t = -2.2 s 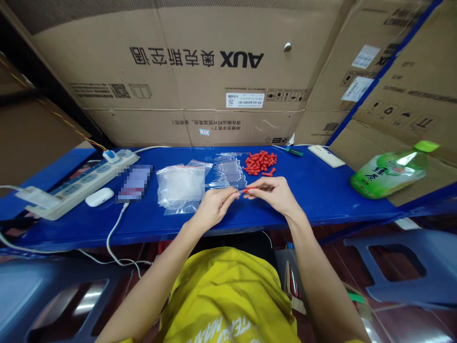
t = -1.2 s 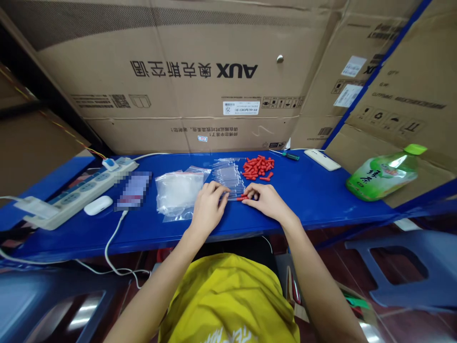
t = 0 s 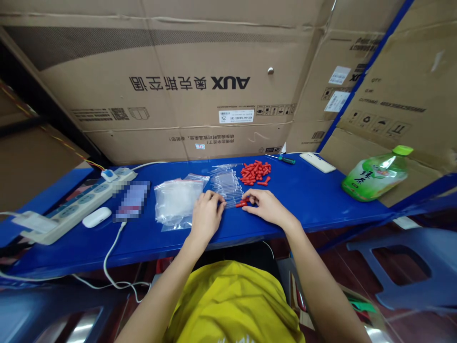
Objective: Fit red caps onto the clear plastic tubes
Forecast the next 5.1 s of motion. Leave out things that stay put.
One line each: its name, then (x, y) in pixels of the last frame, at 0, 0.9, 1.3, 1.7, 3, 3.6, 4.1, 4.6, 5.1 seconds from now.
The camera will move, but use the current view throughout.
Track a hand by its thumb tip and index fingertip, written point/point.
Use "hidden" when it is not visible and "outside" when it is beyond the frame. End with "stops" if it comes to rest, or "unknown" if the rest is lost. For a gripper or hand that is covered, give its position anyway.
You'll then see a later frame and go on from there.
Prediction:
red cap: (262, 184) (262, 184) (262, 184) (262, 184) (262, 184) (261, 186) (262, 186) (238, 192) (235, 193)
left hand: (223, 202)/(223, 204) (231, 207)/(231, 205) (231, 206)/(231, 203) (231, 206)/(231, 204) (227, 198)/(232, 194) (235, 202)/(235, 205) (231, 199)/(231, 205) stops
right hand: (243, 207)/(243, 202) (242, 196)/(245, 197) (242, 198)/(244, 198) (243, 197)/(243, 200) (238, 202)/(241, 195) (263, 191)/(261, 188) (263, 191)/(260, 187) (236, 197)/(236, 193) (235, 195)/(236, 192)

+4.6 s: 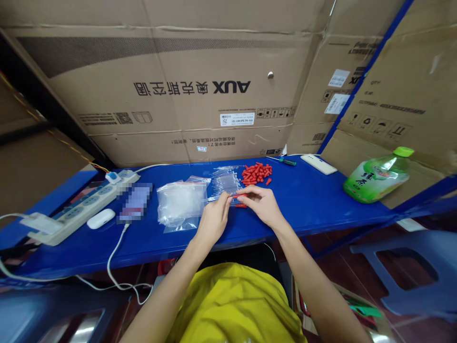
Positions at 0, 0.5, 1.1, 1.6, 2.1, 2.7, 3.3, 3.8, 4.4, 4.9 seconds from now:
red cap: (239, 193) (236, 194) (236, 196) (237, 197) (244, 199) (243, 201) stops
clear plastic tube: (221, 197) (221, 197) (222, 198) (224, 199) (231, 202) (231, 204) stops
left hand: (230, 199)/(232, 204) (230, 199)/(232, 204) (232, 201)/(232, 208) (234, 204)/(233, 210) (237, 205)/(238, 204) (237, 205)/(239, 206) (236, 206)/(239, 206) (237, 205)/(238, 203) (236, 208)/(239, 208) (237, 209)/(240, 209)
right hand: (237, 199)/(237, 194) (236, 197)/(237, 193) (237, 198)/(237, 195) (237, 201)/(236, 196) (245, 201)/(244, 196) (245, 203)/(243, 198) (242, 204)/(240, 200) (248, 202)/(246, 197) (245, 202)/(244, 201) (245, 204)/(245, 202)

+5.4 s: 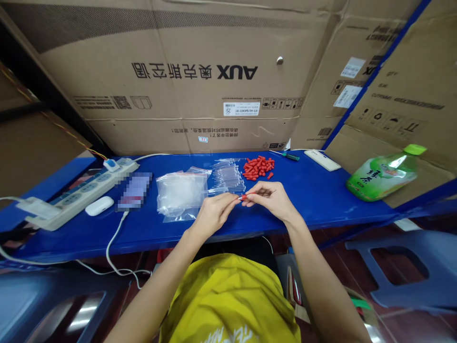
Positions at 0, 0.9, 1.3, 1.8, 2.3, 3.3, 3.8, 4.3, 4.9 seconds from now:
red cap: (271, 175) (271, 175) (271, 175) (271, 175) (271, 175) (271, 175) (270, 177) (273, 180) (245, 183)
left hand: (238, 203)/(241, 201) (238, 200)/(240, 203) (231, 194)/(232, 196) (230, 198)/(232, 198) (231, 199)/(232, 199) (232, 193)/(232, 197) (232, 193)/(231, 199) (231, 192)/(231, 198) (229, 190)/(231, 194)
right hand: (247, 198)/(246, 196) (245, 198)/(243, 195) (246, 200)/(246, 199) (242, 198)/(243, 195) (238, 197)/(238, 197) (267, 184)/(265, 177) (268, 184)/(267, 176) (269, 180)/(268, 179) (239, 188)/(237, 184)

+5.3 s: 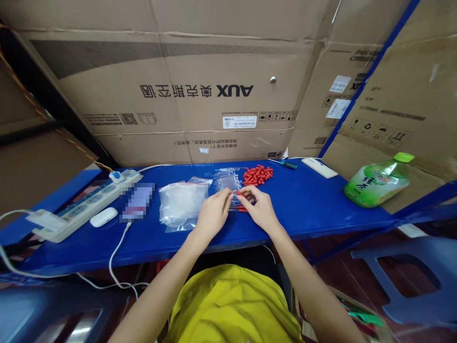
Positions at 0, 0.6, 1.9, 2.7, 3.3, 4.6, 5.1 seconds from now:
red cap: (239, 192) (249, 178) (233, 174) (236, 172) stops
clear plastic tube: (228, 194) (239, 182) (225, 176) stops
left hand: (233, 196)/(234, 199) (248, 179)/(244, 185) (232, 175)/(232, 181) (232, 175)/(233, 178) (232, 177)/(233, 181) (233, 177)/(233, 176) (231, 176)/(233, 182)
right hand: (238, 196)/(239, 195) (253, 181)/(254, 182) (234, 172)/(233, 175) (238, 172)/(236, 169) (236, 175)/(237, 172) stops

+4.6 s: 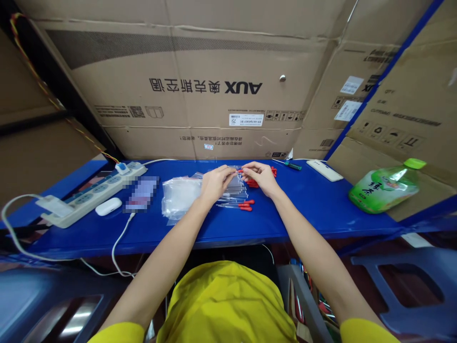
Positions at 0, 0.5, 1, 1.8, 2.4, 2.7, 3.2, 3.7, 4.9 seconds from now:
red cap: (241, 171) (242, 172) (241, 174) (242, 172) (241, 175) (241, 175) (240, 176) (241, 174) (246, 199)
clear plastic tube: (232, 172) (232, 174) (231, 175) (233, 174) (232, 176) (231, 176) (231, 177) (232, 176) (233, 201)
left hand: (237, 174)/(237, 174) (236, 173)/(236, 179) (236, 174)/(237, 180) (236, 175)/(235, 179) (236, 177)/(233, 183) (236, 177)/(233, 184) (237, 177)/(234, 183) (239, 176)/(234, 183) (229, 202)/(231, 200)
right hand: (242, 171)/(241, 169) (243, 173)/(243, 171) (242, 175)/(242, 173) (243, 174)/(244, 173) (242, 175)/(243, 175) (241, 175)/(242, 175) (241, 177)/(241, 175) (241, 176)/(242, 174) (245, 203)/(245, 201)

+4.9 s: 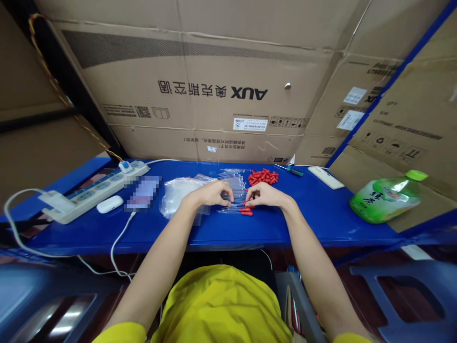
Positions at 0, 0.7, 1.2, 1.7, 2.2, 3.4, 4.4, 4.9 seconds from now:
red cap: hidden hidden hidden (252, 187) (252, 188) (245, 178) stops
left hand: (230, 205)/(232, 203) (233, 199)/(236, 196) (235, 200)/(235, 199) (235, 184)/(233, 188) (237, 180)/(238, 181) (238, 178)/(236, 183) (240, 178)/(239, 184) (241, 180)/(241, 185)
right hand: (246, 207)/(246, 205) (240, 213)/(241, 204) (242, 213)/(240, 204) (244, 196)/(247, 189) (252, 192)/(250, 188) (246, 182)/(245, 179) stops

